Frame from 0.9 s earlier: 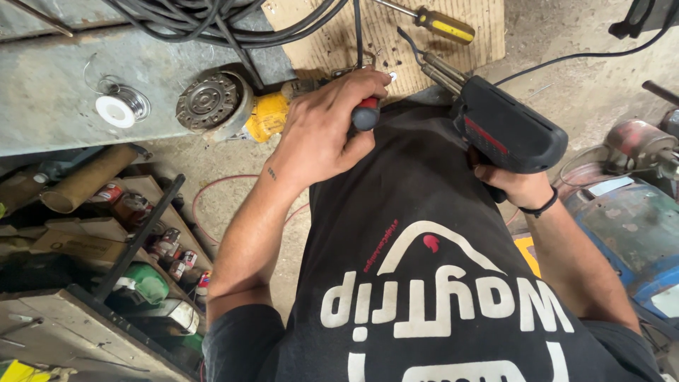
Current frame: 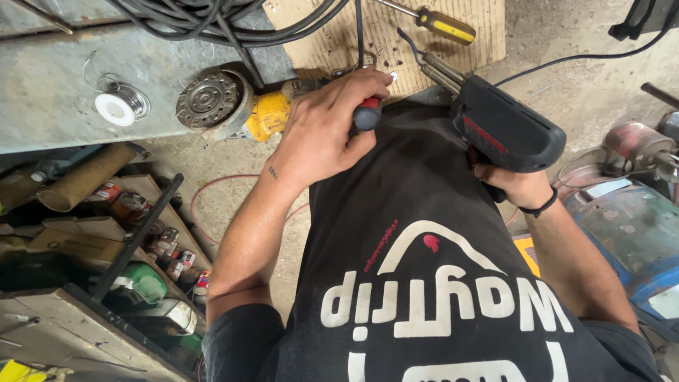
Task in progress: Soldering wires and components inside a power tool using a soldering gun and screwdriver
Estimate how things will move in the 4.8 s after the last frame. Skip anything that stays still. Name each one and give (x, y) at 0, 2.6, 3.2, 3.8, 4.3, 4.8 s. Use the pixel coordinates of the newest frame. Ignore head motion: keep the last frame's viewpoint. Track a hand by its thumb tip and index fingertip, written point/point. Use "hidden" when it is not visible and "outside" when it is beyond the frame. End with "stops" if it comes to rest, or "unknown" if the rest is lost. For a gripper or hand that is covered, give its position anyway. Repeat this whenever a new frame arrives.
red and black handled screwdriver: (366, 108) (395, 88) (411, 84) (409, 85) (385, 125) (235, 120)
left hand: (362, 128)/(381, 91) (387, 103)/(401, 77) (395, 99)/(410, 74) (395, 100)/(408, 75) (375, 138)/(373, 108) (243, 137)/(214, 116)
right hand: (476, 170)/(474, 144) outside/(620, 32) (474, 38)/outside (471, 30)/(487, 13) (470, 29)/(484, 12) (393, 78)/(393, 55)

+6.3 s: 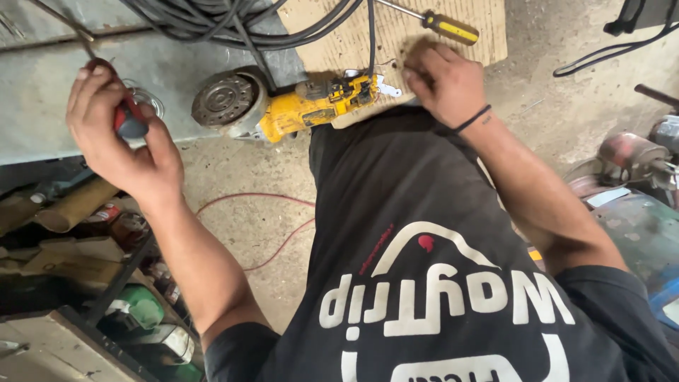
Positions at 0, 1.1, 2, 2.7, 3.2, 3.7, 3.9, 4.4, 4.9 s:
red and black handled screwdriver: (122, 104) (174, 74) stops
short thin wire lead: (389, 63) (384, 92) (391, 119) (392, 116) (392, 116) (392, 115) (391, 114) (389, 111) (390, 108)
left hand: (137, 103)/(120, 90) (204, 151)/(220, 148) (380, 120)/(381, 124) (378, 119)/(381, 116) (378, 117)/(381, 113) (379, 117)/(382, 113) (385, 118)/(386, 118) (384, 114)/(389, 112) (377, 115)/(389, 113)
right hand: (408, 71)/(412, 63) (382, 100)/(388, 92) (390, 125)/(389, 116) (390, 120)/(393, 120) (394, 119)/(392, 115) (394, 118)/(391, 115) (391, 117)/(390, 117) (387, 112)/(387, 113) (390, 113)/(390, 109)

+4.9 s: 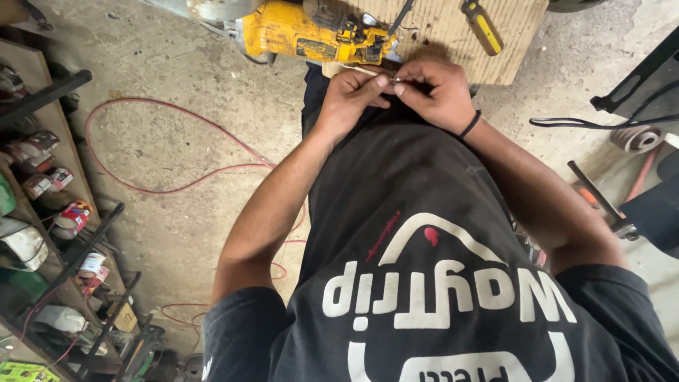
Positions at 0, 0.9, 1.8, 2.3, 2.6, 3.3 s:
short thin wire lead: (397, 80) (385, 88) (389, 76) (387, 78) (387, 78) (377, 71)
left hand: (385, 79)/(395, 83) (379, 88)/(385, 87) (376, 86)/(377, 72) (377, 87)/(381, 80) (378, 87)/(381, 84) (363, 88)/(380, 70)
right hand: (397, 83)/(400, 79) (383, 90)/(386, 85) (396, 78)/(393, 72) (391, 78)/(392, 72) (390, 80)/(394, 74) (382, 78)/(384, 78)

